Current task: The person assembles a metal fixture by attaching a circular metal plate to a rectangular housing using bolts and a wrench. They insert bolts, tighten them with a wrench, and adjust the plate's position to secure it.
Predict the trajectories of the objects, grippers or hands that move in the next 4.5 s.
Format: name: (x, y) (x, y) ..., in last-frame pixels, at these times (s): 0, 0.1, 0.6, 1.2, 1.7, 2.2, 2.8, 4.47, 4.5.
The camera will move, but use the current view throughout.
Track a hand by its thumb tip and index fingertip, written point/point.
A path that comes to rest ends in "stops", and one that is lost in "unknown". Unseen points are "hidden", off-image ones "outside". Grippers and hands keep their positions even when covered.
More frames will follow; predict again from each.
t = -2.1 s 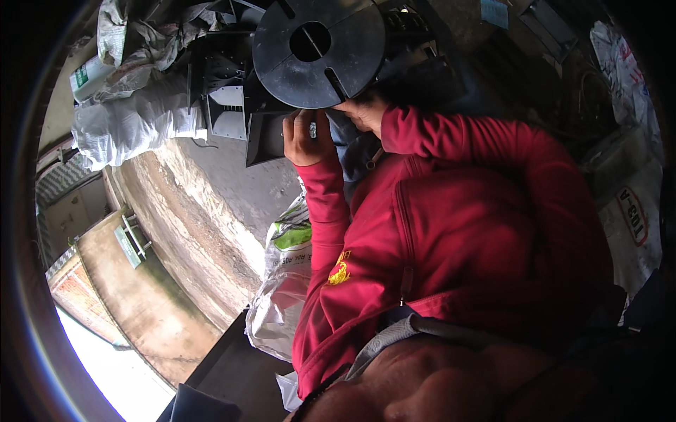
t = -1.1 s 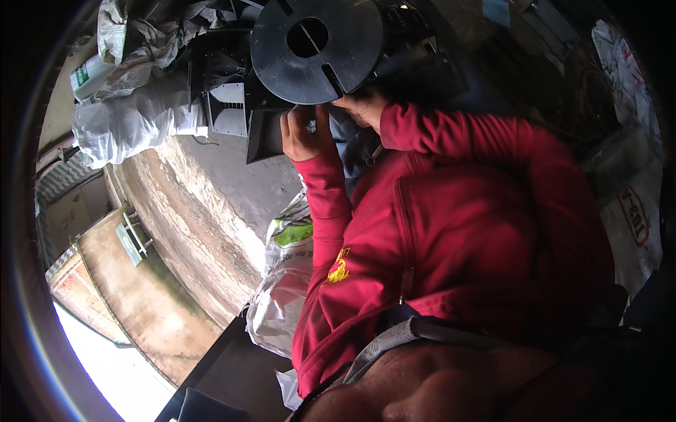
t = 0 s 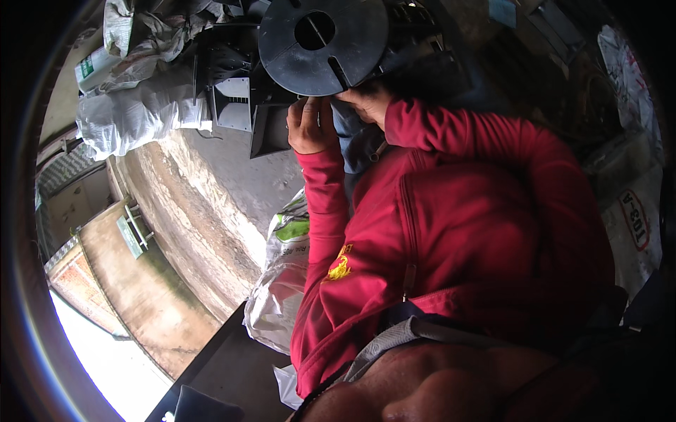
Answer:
black metal housing with round slotted plate: (323, 43) (322, 45) (319, 43) (327, 50) (340, 52) (342, 44) (343, 43) (369, 45) (370, 46)
silver open-ended wrench: hidden hidden hidden hidden hidden (284, 138) (304, 133) (363, 170) (363, 170)
left hand: (324, 96)/(316, 96) (322, 99)/(312, 100) (320, 99)/(312, 99) (331, 111)/(317, 103) (372, 167)/(366, 164) (293, 169)/(285, 159) (310, 161)/(303, 152) (332, 103)/(319, 98) (334, 100)/(321, 96)
right hand: (337, 93)/(340, 99) (336, 93)/(340, 101) (335, 95)/(332, 97) (338, 92)/(349, 100) (337, 93)/(358, 98) (336, 93)/(353, 98) (337, 90)/(353, 99) (344, 92)/(362, 98) (344, 92)/(363, 98)

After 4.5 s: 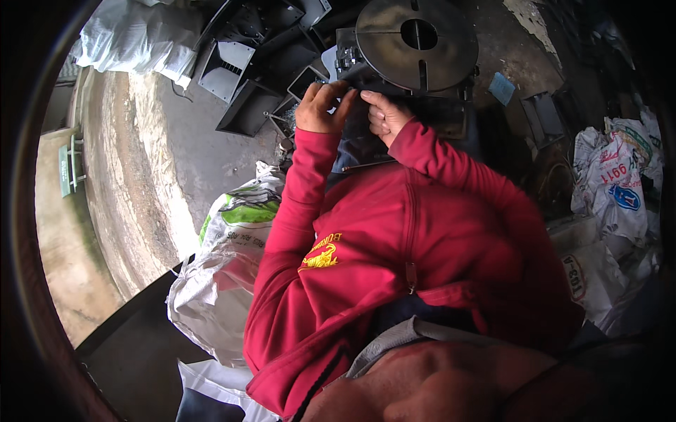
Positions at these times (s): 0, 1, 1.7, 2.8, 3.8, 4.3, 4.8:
black metal housing with round slotted plate: (410, 65) (416, 59) (411, 57) (411, 57) (412, 51) (411, 55) (403, 60)
right hand: (364, 92)/(377, 104) (368, 88)/(377, 100) (366, 88)/(374, 100) (369, 86)/(375, 97) (371, 79)/(379, 92) (370, 84)/(381, 97) (367, 84)/(376, 96)

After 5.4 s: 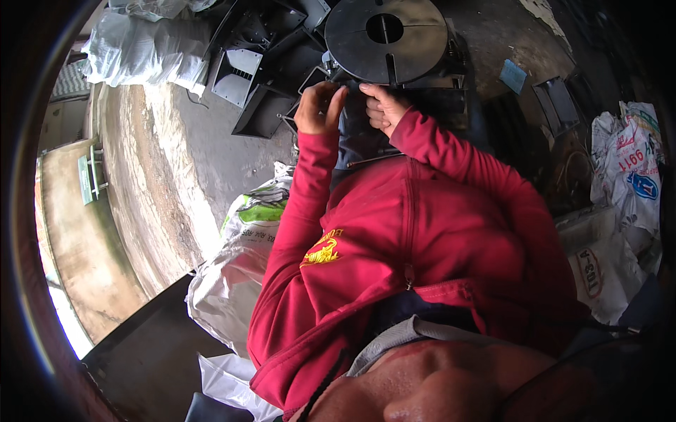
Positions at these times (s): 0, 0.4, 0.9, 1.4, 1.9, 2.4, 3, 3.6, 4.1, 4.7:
black metal housing with round slotted plate: (391, 59) (393, 58) (407, 57) (415, 58) (413, 57) (410, 55) stops
silver open-ended wrench: (372, 159) (385, 157) (318, 112) (328, 101) (334, 100) (339, 124) (335, 86) (334, 86) (334, 92) (332, 93)
left hand: (344, 92)/(331, 91) (374, 160)/(372, 156) (312, 133)/(308, 121) (324, 129)/(321, 106) (324, 123)/(323, 102) (342, 138)/(342, 137) (352, 91)/(341, 95) (352, 92)/(350, 83) stops

